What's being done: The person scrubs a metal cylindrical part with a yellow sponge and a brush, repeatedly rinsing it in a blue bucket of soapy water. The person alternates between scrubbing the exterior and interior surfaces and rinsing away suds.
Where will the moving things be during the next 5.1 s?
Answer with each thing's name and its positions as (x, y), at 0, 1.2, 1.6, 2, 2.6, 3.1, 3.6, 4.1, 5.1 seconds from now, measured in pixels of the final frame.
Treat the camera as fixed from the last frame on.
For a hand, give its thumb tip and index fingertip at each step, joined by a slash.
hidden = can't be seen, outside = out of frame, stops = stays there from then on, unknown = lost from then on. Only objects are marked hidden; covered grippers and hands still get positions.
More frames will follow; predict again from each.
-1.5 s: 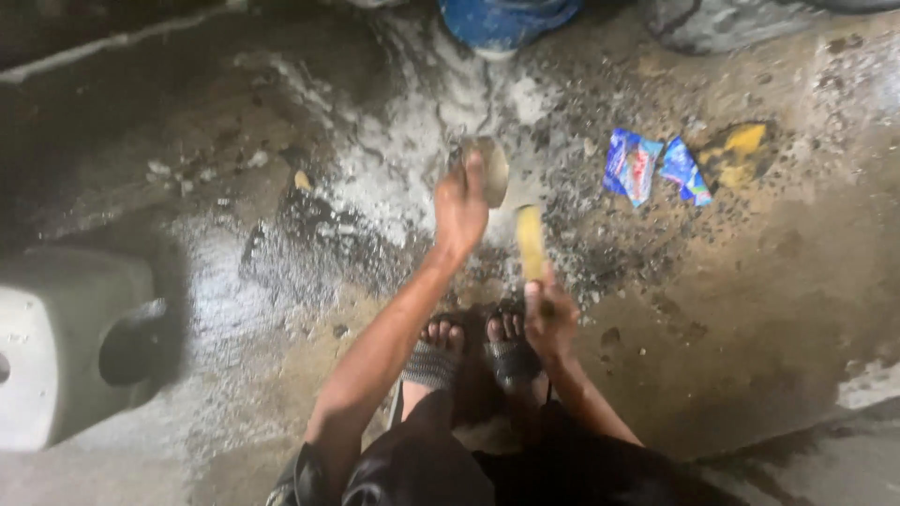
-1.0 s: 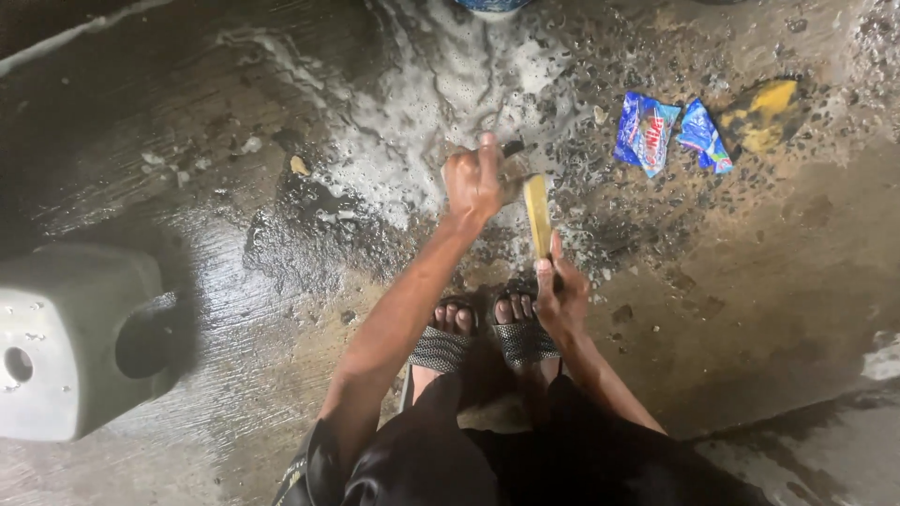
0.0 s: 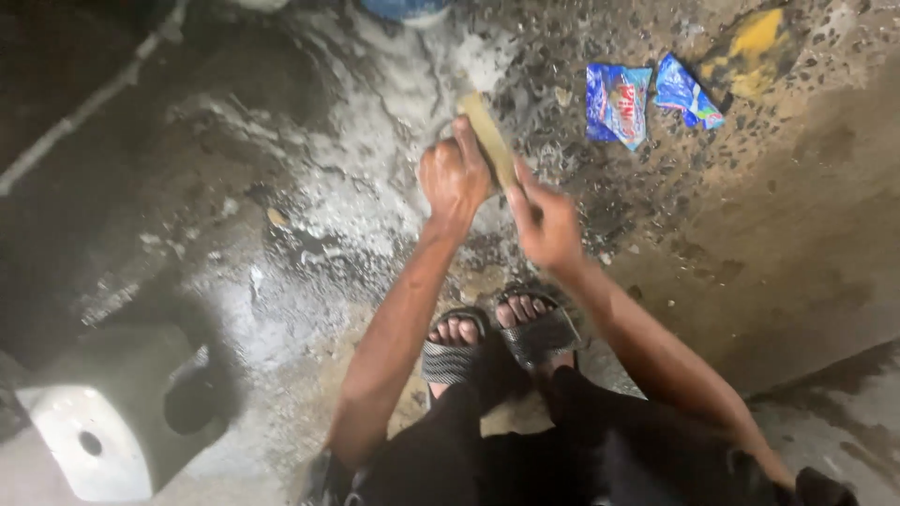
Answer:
metal cylindrical part: (478, 162) (492, 163) (497, 162) (491, 162) (482, 167) (477, 175) (471, 182) (471, 182) (489, 192)
wooden scrub brush: (495, 149) (520, 181) (500, 137) (505, 128) (504, 152) (498, 133) (555, 19) (534, 70) (505, 141)
blue plastic bucket: (405, 8) (405, 8) (405, 8) (405, 8) (405, 8) (405, 8) (405, 8) outside outside
left hand: (469, 130)/(469, 133) (475, 130)/(472, 136) (462, 135)/(465, 157) (462, 140)/(465, 149) (443, 139)/(461, 157) (428, 138)/(460, 171) outside (450, 101)/(378, 22) (474, 157)/(490, 161)
right hand: (511, 195)/(509, 171) (526, 217)/(529, 188) (513, 190)/(512, 165) (526, 187)/(525, 159) (518, 203)/(519, 177) (515, 176)/(514, 163) (563, 95)/(581, 26) (502, 60)/(517, 46) (514, 196)/(525, 159)

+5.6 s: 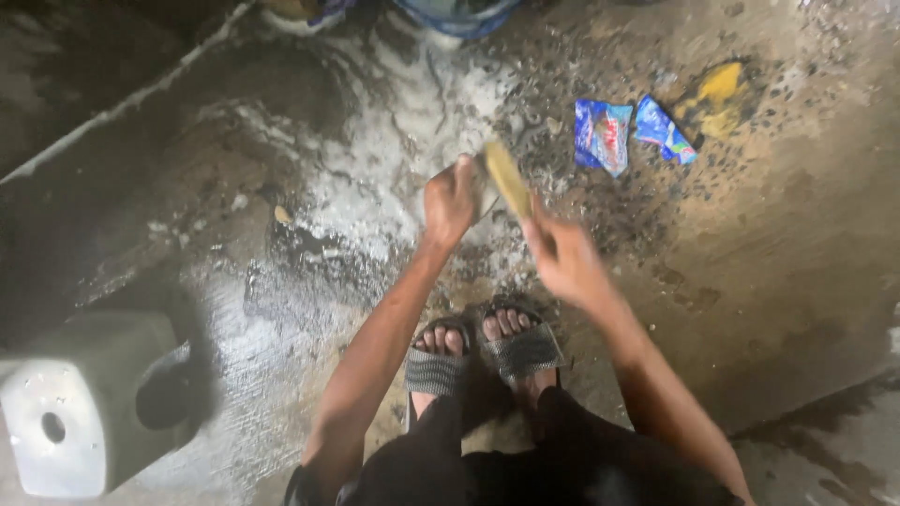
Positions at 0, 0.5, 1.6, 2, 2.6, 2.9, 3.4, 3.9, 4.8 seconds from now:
metal cylindrical part: (481, 190) (488, 186) (477, 188) (488, 174) (482, 179) (483, 177) (486, 167) (484, 170) (468, 172)
wooden scrub brush: (512, 188) (518, 152) (565, 211) (516, 170) (505, 175) (503, 175) (517, 165) (513, 181) (491, 167)
left hand: (473, 158)/(483, 194) (456, 137)/(479, 186) (443, 136)/(465, 171) (474, 148)/(479, 184) (463, 158)/(474, 191) (463, 155)/(473, 186) (463, 152)/(473, 186) (463, 156)/(475, 187) (443, 153)/(463, 173)
right hand: (520, 229)/(521, 202) (531, 196)/(535, 178) (545, 257)/(559, 224) (521, 206)/(524, 178) (511, 207)/(517, 183) (512, 211)/(515, 186) (526, 201)/(525, 186) (521, 210)/(524, 192) (498, 217)/(505, 183)

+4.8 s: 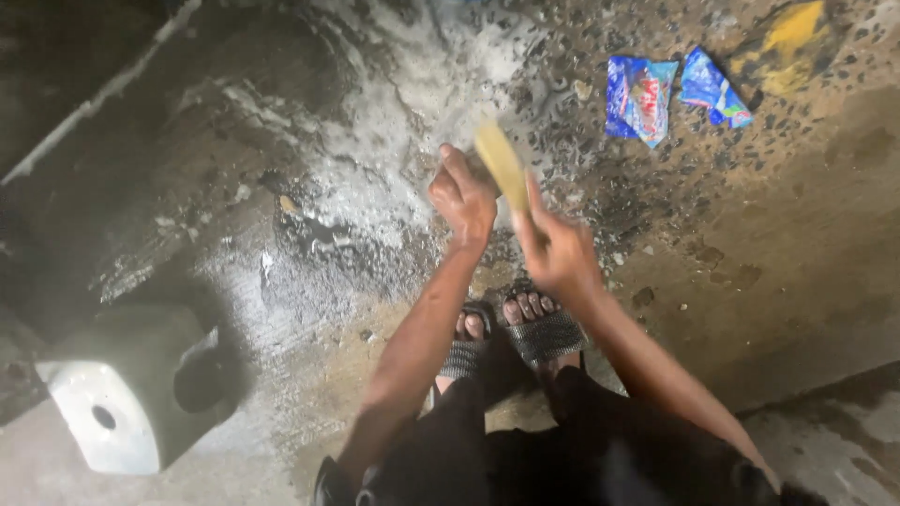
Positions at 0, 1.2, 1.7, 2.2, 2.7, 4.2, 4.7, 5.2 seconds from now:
metal cylindrical part: (481, 177) (443, 224) (453, 226) (457, 220) (475, 201) (439, 178) (431, 212) (431, 212)
wooden scrub brush: (506, 171) hidden hidden hidden (497, 170) (527, 5) outside (444, 80)
blue plastic bucket: outside outside (414, 34) (308, 115) (308, 115) (308, 115) (339, 33) (446, 80)
left hand: (452, 155)/(474, 173) (398, 208)/(420, 202) (436, 222)/(437, 235) (447, 204)/(454, 234) (454, 188)/(471, 214) (423, 201)/(423, 213) (339, 134)/(319, 115) (438, 135)/(354, 60)

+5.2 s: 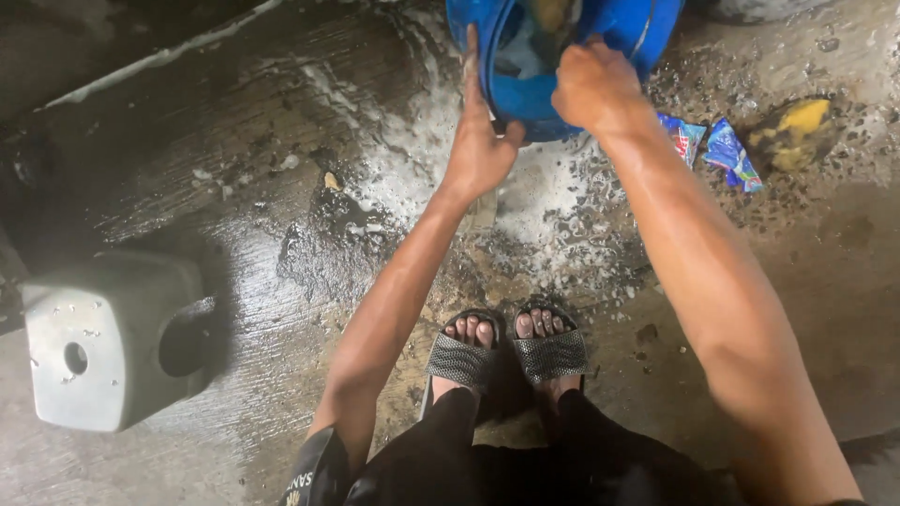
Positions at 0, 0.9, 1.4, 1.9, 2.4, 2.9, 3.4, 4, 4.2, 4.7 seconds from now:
metal cylindrical part: (481, 208) (472, 200) (492, 178) (457, 151) (445, 172) (434, 154) (454, 193) (479, 209) (482, 193) (438, 167)
wooden scrub brush: (516, 81) (500, 225) (517, 178) (554, 234) (595, 183) stops
blue plastic bucket: (560, 53) (497, 3) stops
yellow sponge: (551, 17) hidden hidden hidden hidden outside (448, 183) (456, 163) (482, 144) (478, 192)
left hand: (512, 122)/(463, 35) (468, 182)/(485, 186) (489, 161)/(496, 158) (431, 145)/(443, 144) (403, 148)/(429, 138) (369, 137)/(421, 134) (405, 163)/(410, 162) (428, 175)/(453, 167) (430, 175)/(463, 168) (384, 179)/(418, 161)
right hand: (562, 88)/(570, 82) (510, 270)/(516, 234) (527, 235)/(533, 210) (558, 265)/(561, 240) outside outside (461, 184)/(468, 175) (518, 177)/(462, 140) (516, 155)/(477, 129) (487, 203)/(489, 199)

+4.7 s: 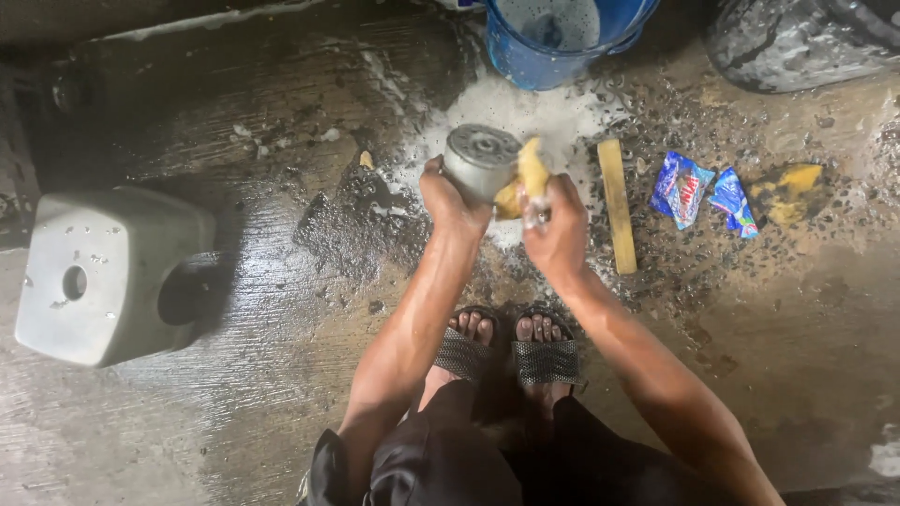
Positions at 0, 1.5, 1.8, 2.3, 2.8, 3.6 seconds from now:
metal cylindrical part: (481, 160) (514, 209) (514, 203) (527, 214) (516, 204) (597, 122)
yellow sponge: (526, 179) (670, 149) (655, 178) (564, 160) (592, 180) (639, 212)
left hand: (439, 154)/(469, 147) (481, 187)/(515, 174) (477, 173)/(521, 174) (501, 169)/(546, 192) (508, 170)/(508, 162) (580, 79)/(616, 72)
right hand: (527, 194)/(528, 191) (669, 149)/(689, 116) (687, 157)/(677, 160) (552, 187)/(559, 182) (572, 239)/(556, 234) (739, 144)/(750, 101)

